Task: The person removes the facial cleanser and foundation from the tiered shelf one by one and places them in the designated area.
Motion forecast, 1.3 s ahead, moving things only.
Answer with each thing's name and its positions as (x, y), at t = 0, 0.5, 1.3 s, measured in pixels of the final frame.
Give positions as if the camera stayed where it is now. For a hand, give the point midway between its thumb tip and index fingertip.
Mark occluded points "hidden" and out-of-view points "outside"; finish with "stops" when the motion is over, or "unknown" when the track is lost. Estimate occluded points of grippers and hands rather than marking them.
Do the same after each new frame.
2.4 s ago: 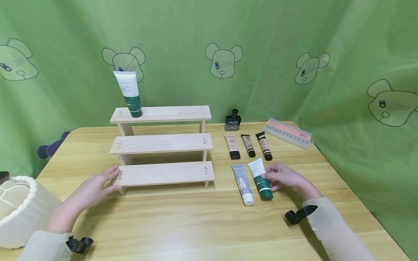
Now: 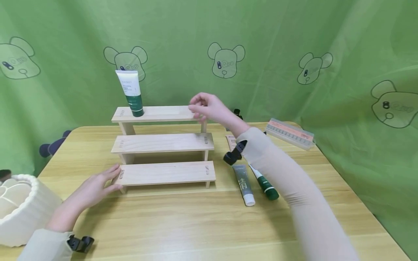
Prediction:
right hand: (200, 107) (164, 96) (148, 98)

